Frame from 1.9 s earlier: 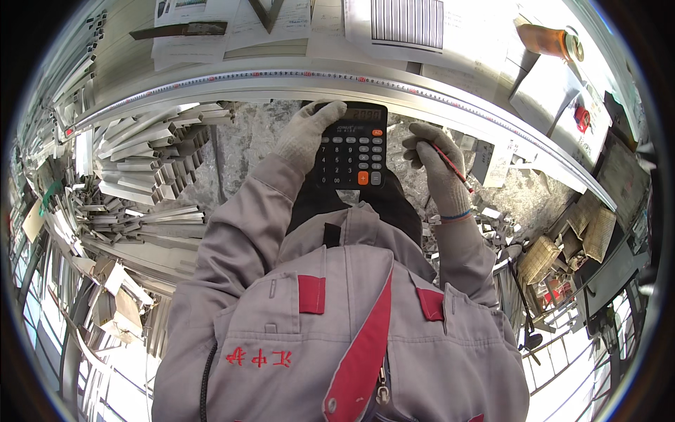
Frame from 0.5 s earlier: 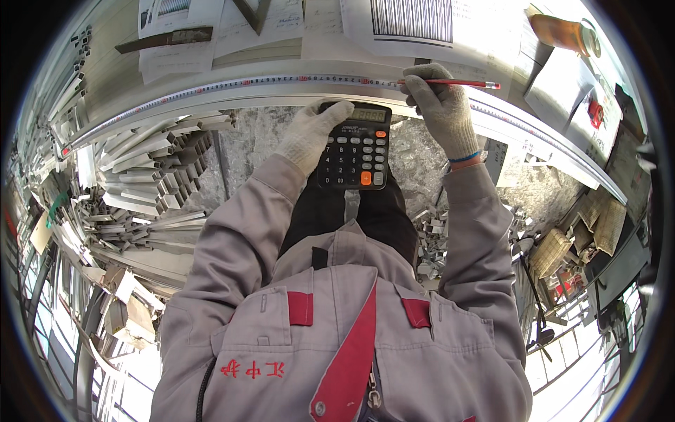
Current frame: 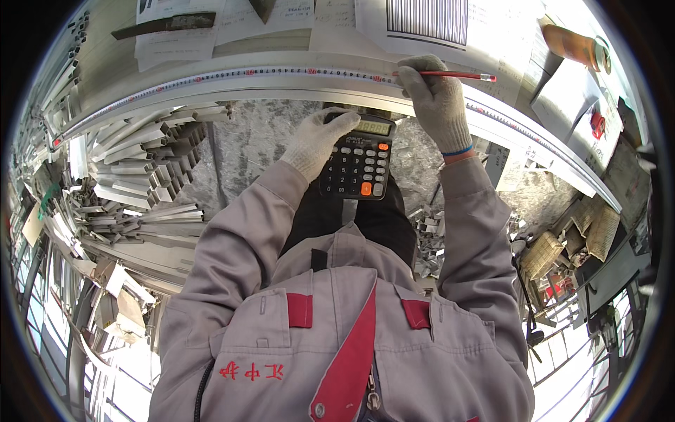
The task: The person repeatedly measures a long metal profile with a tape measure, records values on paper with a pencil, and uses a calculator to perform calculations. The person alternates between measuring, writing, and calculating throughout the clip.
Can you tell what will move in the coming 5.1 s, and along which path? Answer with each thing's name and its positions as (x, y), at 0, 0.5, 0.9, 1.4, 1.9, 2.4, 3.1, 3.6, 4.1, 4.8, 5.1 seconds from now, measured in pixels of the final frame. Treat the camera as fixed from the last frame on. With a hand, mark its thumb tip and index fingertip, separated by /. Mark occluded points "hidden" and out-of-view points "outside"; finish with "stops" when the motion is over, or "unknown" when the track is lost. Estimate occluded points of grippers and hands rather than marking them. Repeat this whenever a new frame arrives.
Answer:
black calculator: (358, 157) (356, 161) (354, 161) (351, 164) (351, 167) (351, 157) (363, 154) (371, 152) stops
red pencil: (445, 74) (445, 74) (446, 76) (451, 91) (448, 93) (437, 173) (413, 187) (399, 181) (402, 178) (427, 196) (429, 199)
left hand: (356, 116)/(356, 117) (355, 120)/(356, 124) (352, 121)/(353, 125) (347, 126)/(349, 127) (347, 129)/(348, 129) (338, 116)/(340, 116) (354, 114)/(358, 110) (361, 115)/(364, 111) (366, 119)/(366, 116) (352, 114)/(352, 113) (355, 112)/(356, 111)
right hand: (402, 71)/(401, 68) (403, 70)/(402, 69) (403, 71)/(402, 70) (409, 77)/(408, 72) (408, 78)/(407, 73) (412, 139)/(407, 128) (380, 176)/(376, 168) (363, 179)/(401, 155) (361, 185)/(402, 156) (400, 188)/(392, 168) (401, 188)/(389, 170)

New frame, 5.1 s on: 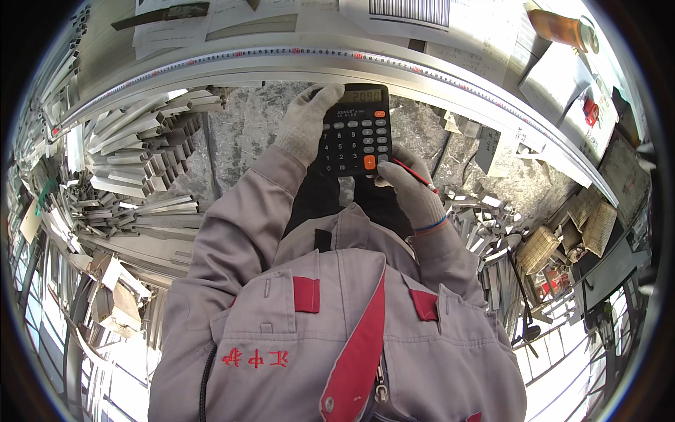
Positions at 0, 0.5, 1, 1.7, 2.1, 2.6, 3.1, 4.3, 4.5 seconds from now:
black calculator: (354, 131) (360, 140) (363, 163) (356, 169) stops
red pencil: (413, 174) (483, 140) (473, 85) (449, 67) (446, 68) (445, 68) (446, 67) (441, 84) (451, 86)
left hand: (338, 89)/(340, 89) (354, 90)/(362, 88) (366, 113)/(376, 114) (358, 120)/(370, 122) (358, 121)/(367, 124) (362, 123)/(369, 125) (362, 122)/(369, 126) (356, 124)/(362, 126) (353, 122)/(359, 124)
right hand: (384, 163)/(374, 147) (454, 111)/(446, 93) (447, 72)/(439, 68) (408, 59)/(406, 54) (405, 59)/(405, 56) (404, 59)/(404, 57) (404, 59)/(405, 55) (408, 66)/(409, 60) (419, 64)/(419, 58)

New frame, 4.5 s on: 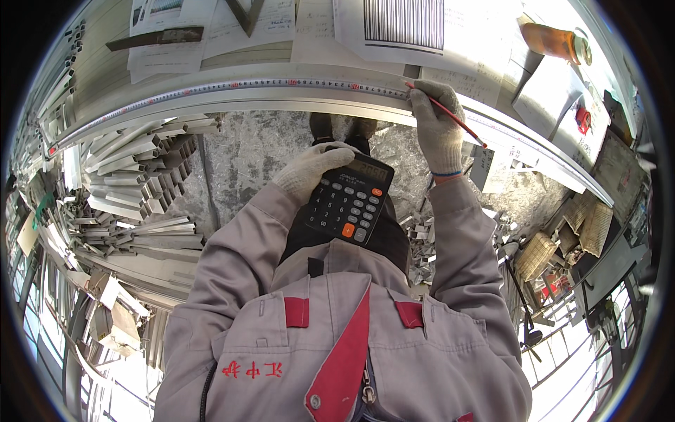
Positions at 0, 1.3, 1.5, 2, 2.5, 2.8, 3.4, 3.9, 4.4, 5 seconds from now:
black calculator: (350, 196) (343, 174) (344, 172) (349, 169) (348, 157) (344, 162) (334, 169) (341, 171) (345, 168) (350, 166)
red pencil: (446, 113) (400, 202) (395, 199) (386, 190) (373, 199) (373, 198) (412, 211) (417, 207) (423, 207) (433, 199)
left hand: (350, 153)/(356, 154) (338, 129)/(343, 127) (339, 130)/(343, 128) (343, 132)/(348, 129) (325, 115)/(329, 114) (329, 123)/(332, 119) (314, 131)/(316, 131) (318, 133)/(320, 134) (322, 131)/(329, 128) (333, 128)/(337, 124)
right hand: (415, 91)/(415, 85) (371, 190)/(369, 169) (363, 190)/(368, 168) (352, 183)/(367, 166) (340, 200)/(386, 162) (340, 201)/(376, 166) (376, 202)/(365, 189) (385, 206)/(371, 183) (389, 201)/(374, 179) (397, 190)/(387, 174)

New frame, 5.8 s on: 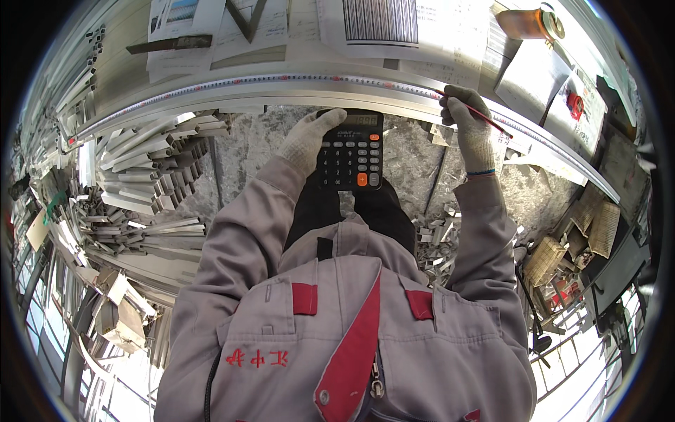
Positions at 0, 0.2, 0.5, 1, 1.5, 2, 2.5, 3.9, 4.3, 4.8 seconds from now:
red pencil: (475, 112) (469, 109) (479, 108) (487, 103) (443, 85) (443, 83) (444, 85) (441, 85) (440, 86) (447, 88)
left hand: (341, 111)/(343, 111) (342, 112)/(345, 112) (351, 115)/(354, 114) stops
right hand: (452, 97)/(445, 91) (440, 93)/(439, 91) (449, 91)/(447, 88) (461, 86)/(456, 83) (407, 80)/(405, 78) (407, 78)/(405, 77) (409, 78)/(408, 78) (406, 79)/(405, 80) (406, 80)/(405, 79) (414, 79)/(413, 76)

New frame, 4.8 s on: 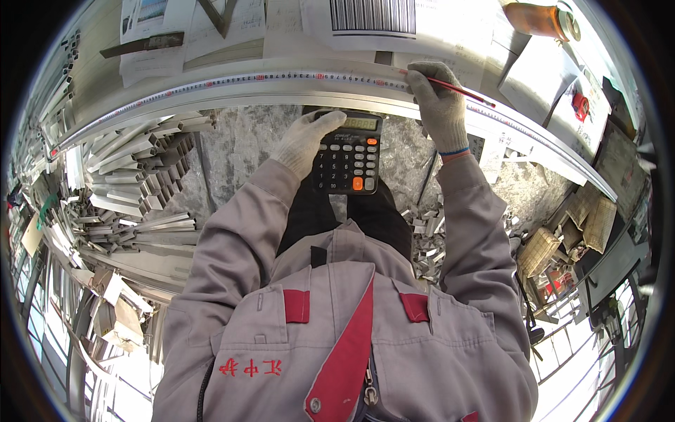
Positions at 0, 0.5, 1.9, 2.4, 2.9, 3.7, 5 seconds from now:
black calculator: (347, 153) (349, 155) (350, 150) (356, 151) (360, 140) (355, 136) (344, 152)
red pencil: (448, 87) (439, 101) (412, 191) (406, 183) (380, 168) (369, 176) (407, 208)
left hand: (340, 114)/(345, 116) (342, 116)/(343, 117) (341, 111)/(347, 108) (351, 110)/(357, 107) (346, 101)/(349, 97) (330, 96)/(333, 96) (334, 100)/(338, 99)
right hand: (411, 75)/(410, 71) (408, 82)/(408, 78) (382, 174)/(377, 159) (372, 169)/(373, 160) (345, 166)/(392, 140) (337, 181)/(393, 136) (375, 191)/(375, 170)

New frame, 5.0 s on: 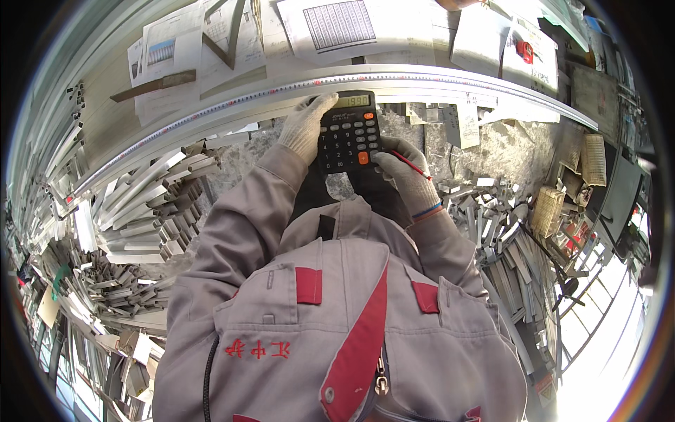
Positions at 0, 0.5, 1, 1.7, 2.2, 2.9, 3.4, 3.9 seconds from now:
black calculator: (348, 133) (372, 129) (399, 139) (395, 141) (382, 139) (378, 146) stops
red pencil: (409, 164) (436, 152) (491, 108) (445, 67) (422, 62) (414, 63) (414, 63) (429, 66)
left hand: (331, 95)/(334, 96) (359, 95)/(363, 95) (385, 107)/(384, 104) (385, 108)/(389, 109) (375, 107)/(374, 109) (371, 116)/(370, 120) stops
right hand: (380, 155)/(375, 143) (415, 145)/(402, 133) (467, 99)/(457, 94) (423, 69)/(416, 71) (397, 67)/(392, 67) (388, 70)/(385, 69) (388, 69)/(385, 69) (403, 61)/(396, 60)

